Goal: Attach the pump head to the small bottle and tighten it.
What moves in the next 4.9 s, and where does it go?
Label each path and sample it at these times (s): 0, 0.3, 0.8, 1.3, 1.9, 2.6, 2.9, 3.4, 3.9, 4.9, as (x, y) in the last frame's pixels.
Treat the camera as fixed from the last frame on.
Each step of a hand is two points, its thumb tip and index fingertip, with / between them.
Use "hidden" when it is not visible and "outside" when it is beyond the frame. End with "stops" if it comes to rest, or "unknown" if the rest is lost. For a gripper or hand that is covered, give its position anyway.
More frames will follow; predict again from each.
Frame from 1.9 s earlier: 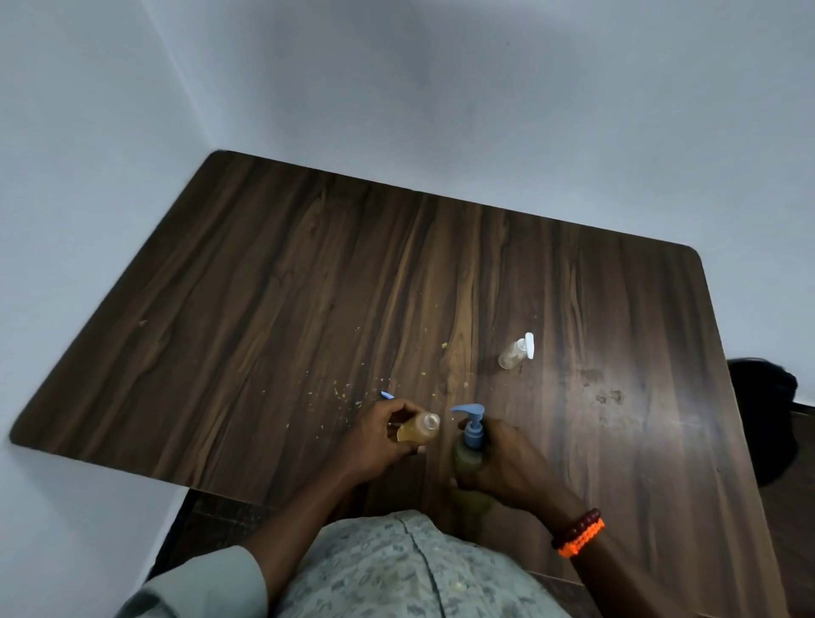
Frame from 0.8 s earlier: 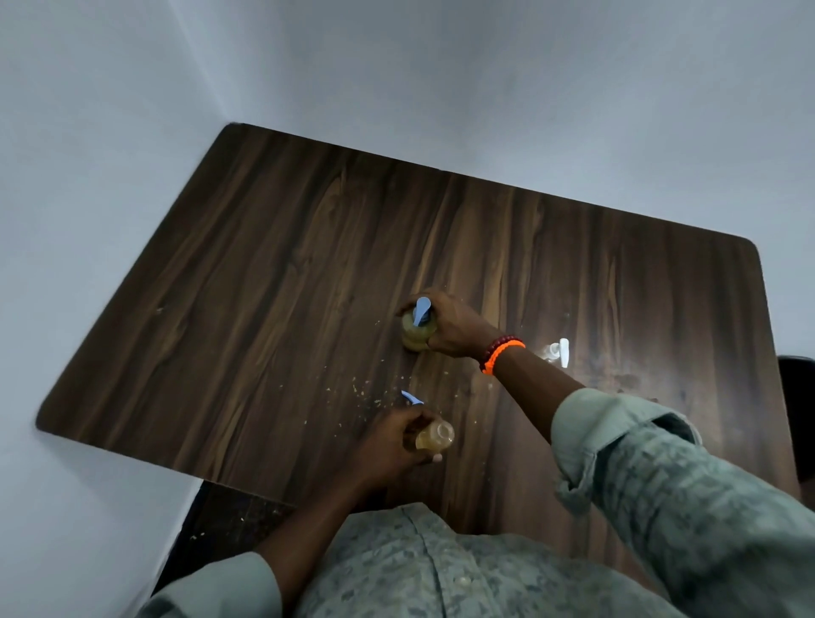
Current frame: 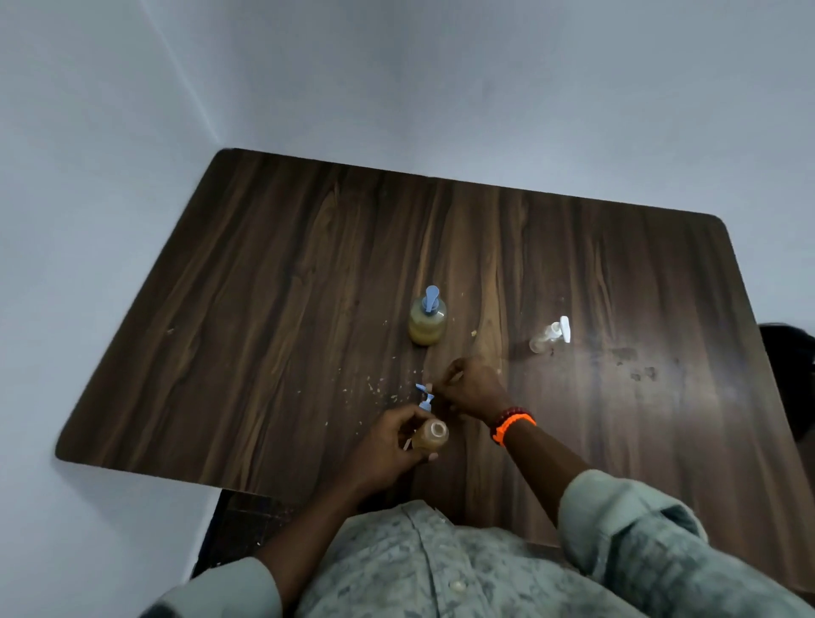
small bottle of orange liquid: (429, 436) (416, 444) (420, 437) (422, 428) (420, 432) (420, 432) (418, 434) (443, 430) (474, 374) (483, 330)
small blue pump head: (425, 398) (426, 396) (472, 377) (437, 407) (431, 414) (432, 425) (431, 424) (450, 409) (490, 354) (498, 318)
left hand: (432, 456)/(429, 426) (423, 463)/(422, 435) (421, 459)/(422, 425) (429, 443)/(437, 412) (424, 445)/(430, 415) (421, 447)/(427, 417) (426, 453)/(433, 422) (448, 445)/(453, 410) (489, 377)/(476, 367) (497, 325)/(496, 319)
right hand: (428, 389)/(446, 388) (418, 407)/(441, 390) (458, 385)/(490, 354) (427, 417)/(450, 379) (420, 431)/(464, 364) (415, 436)/(469, 365) (418, 440)/(454, 375) (442, 420)/(450, 408) (486, 361)/(485, 345) (505, 329)/(513, 308)

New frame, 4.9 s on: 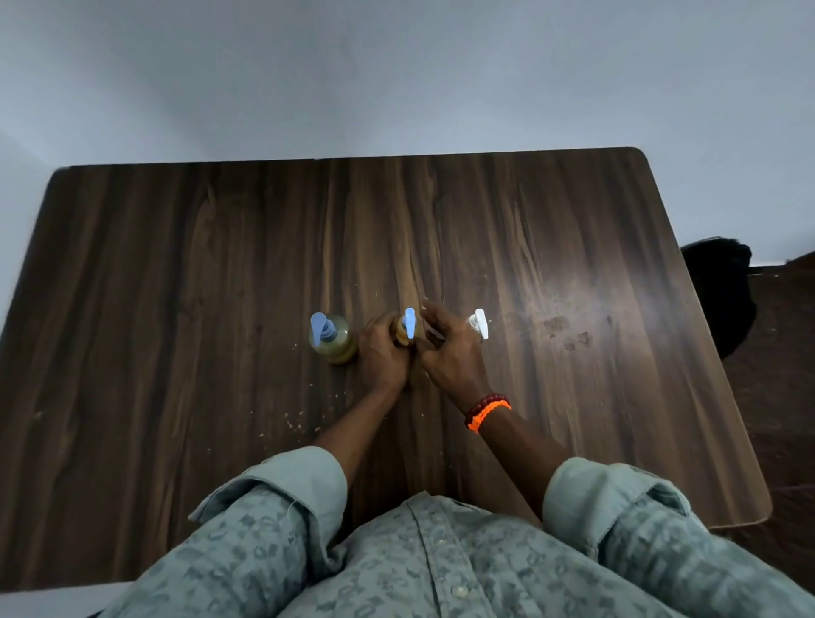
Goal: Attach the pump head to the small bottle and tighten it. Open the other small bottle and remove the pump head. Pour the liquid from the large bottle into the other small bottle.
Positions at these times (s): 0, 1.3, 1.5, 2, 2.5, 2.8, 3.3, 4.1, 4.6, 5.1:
small clear bottle: hidden (444, 418) (408, 472) (365, 517) (349, 534) (347, 528) (349, 515) (340, 507) (352, 504) (365, 493)
white pump head: (479, 322) (454, 379) (418, 424) (339, 479) (303, 516) (293, 521) (285, 533) (220, 511) (267, 512) (296, 547)
left hand: (411, 330)/(410, 322) (443, 390)/(448, 374) (408, 429)/(418, 413) (382, 461)/(360, 438) (362, 480)/(343, 459) (354, 467)/(352, 442) (353, 455)/(358, 455) (300, 441)/(288, 464) (339, 450)/(307, 443) (324, 378)/(286, 325)
right hand: (418, 334)/(425, 307) (435, 405)/(430, 399) (400, 456)/(399, 454) (343, 498)/(353, 501) (326, 511)/(338, 508) (325, 508)/(336, 491) (327, 504)/(347, 490) (315, 505)/(344, 493) (327, 501)/(352, 492) (342, 486)/(366, 480)

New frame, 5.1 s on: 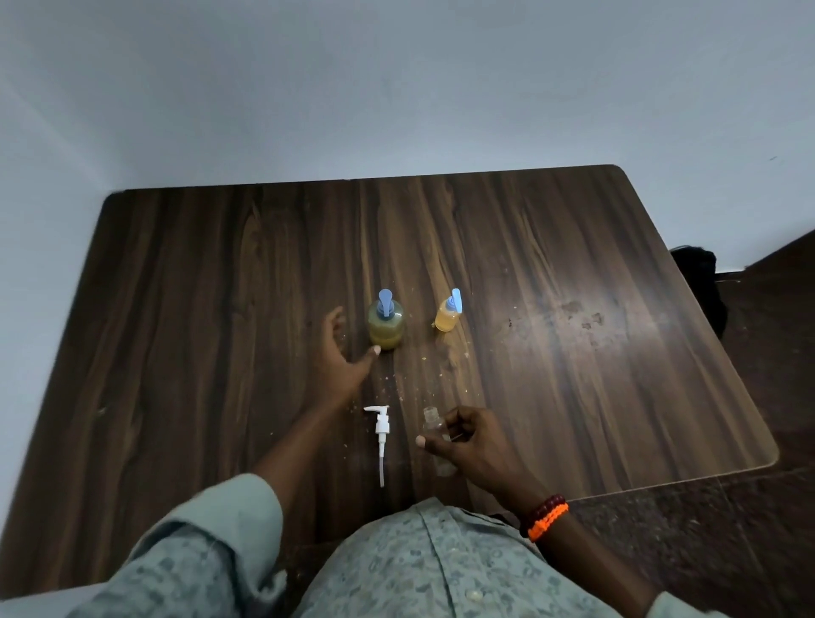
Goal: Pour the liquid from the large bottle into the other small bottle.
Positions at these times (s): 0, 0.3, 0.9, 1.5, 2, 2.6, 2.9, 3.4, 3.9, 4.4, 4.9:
large green bottle with blue pump: (386, 325) (384, 319) (420, 400) (461, 468) (461, 459) (442, 435) (447, 437) (446, 449) (449, 452) stops
small clear bottle: (439, 442) (451, 445) (491, 424) (511, 426) (507, 422) (500, 409) (499, 401) (496, 399) (490, 400) (493, 399) (498, 399)
left hand: (383, 354)/(345, 311) (401, 347)/(374, 287) (459, 394)/(437, 371) (479, 411)/(479, 430) (466, 368)/(476, 412) (473, 387)/(451, 423) (484, 379)/(451, 425) (481, 378)/(451, 412) (479, 375)/(452, 425) (479, 369)/(455, 421) (490, 371)/(453, 424)
right hand: (419, 436)/(436, 435) (431, 442)/(450, 440) (473, 420)/(489, 419) (495, 427)/(503, 419) (495, 434)/(503, 413) (490, 428)/(496, 406) (491, 425)/(494, 396) (495, 422)/(486, 390) stops

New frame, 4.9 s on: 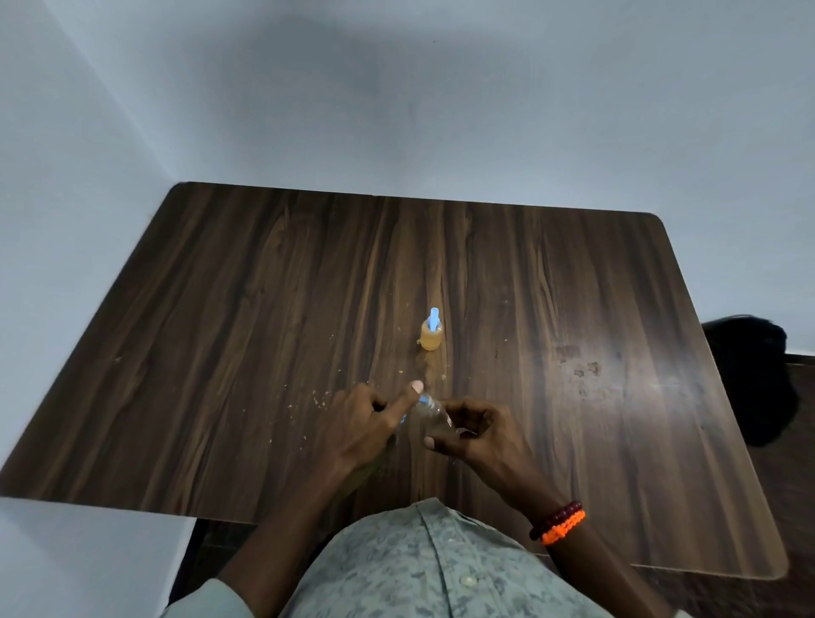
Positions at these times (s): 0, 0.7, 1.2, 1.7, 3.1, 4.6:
large green bottle with blue pump: (372, 459) (372, 459) (372, 458) (373, 459) (372, 465) (376, 474)

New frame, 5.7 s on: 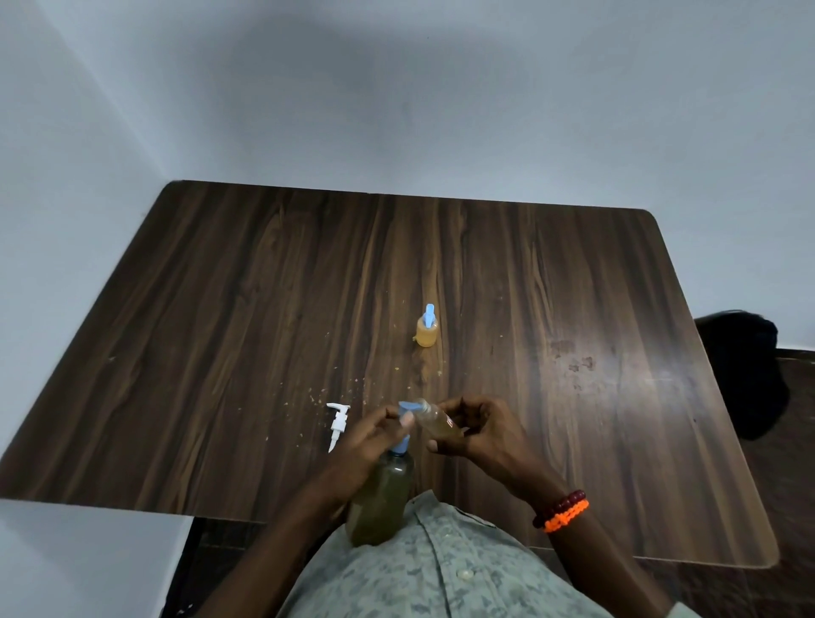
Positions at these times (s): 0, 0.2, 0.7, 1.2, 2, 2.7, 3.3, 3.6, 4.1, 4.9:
large green bottle with blue pump: (383, 491) (383, 482) (377, 475) (378, 472) (375, 473) (371, 460) stops
small clear bottle: (438, 423) (435, 426) (434, 415) (435, 410) (431, 418) (430, 406) (428, 411) (431, 401) (429, 413) (430, 405)
left hand: (422, 424)/(424, 412) (426, 458)/(407, 386) (409, 428)/(416, 378) (424, 440)/(411, 381) (422, 439)/(411, 389) (426, 432)/(418, 372) (422, 432)/(417, 381) (423, 433)/(419, 373) (423, 432)/(419, 385) (428, 426)/(421, 369)

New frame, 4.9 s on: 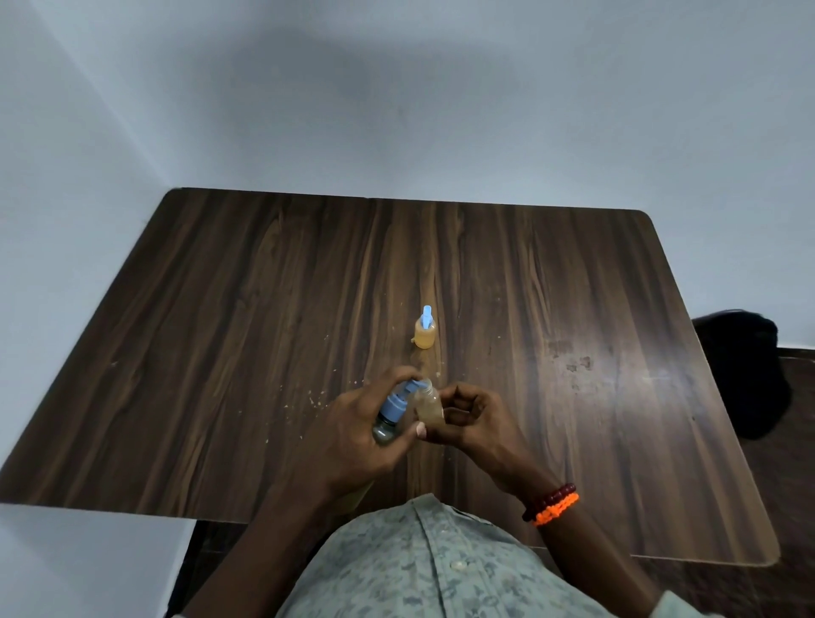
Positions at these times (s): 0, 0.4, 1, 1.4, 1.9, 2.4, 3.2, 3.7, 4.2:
large green bottle with blue pump: (365, 454) (365, 451) (365, 450) (362, 450) (361, 451) (359, 450) (338, 383) (330, 345) (345, 330)
small clear bottle: (428, 404) (427, 407) (429, 402) (428, 407) (427, 408) (428, 405) (410, 381) (403, 380) (397, 382)
left hand: (425, 424)/(418, 368) (433, 429)/(422, 379) (434, 433)/(425, 374) (435, 437)/(424, 377) (434, 434)/(423, 377) (431, 434)/(421, 378) (366, 410)/(369, 350) (333, 369)/(354, 326) (344, 340)/(361, 316)
right hand: (420, 433)/(427, 407) (425, 431)/(429, 406) (424, 427)/(430, 404) (423, 430)/(430, 406) (423, 429)/(429, 406) (423, 426)/(428, 403) (399, 405)/(408, 378) (388, 404)/(398, 376) (383, 404)/(393, 377)

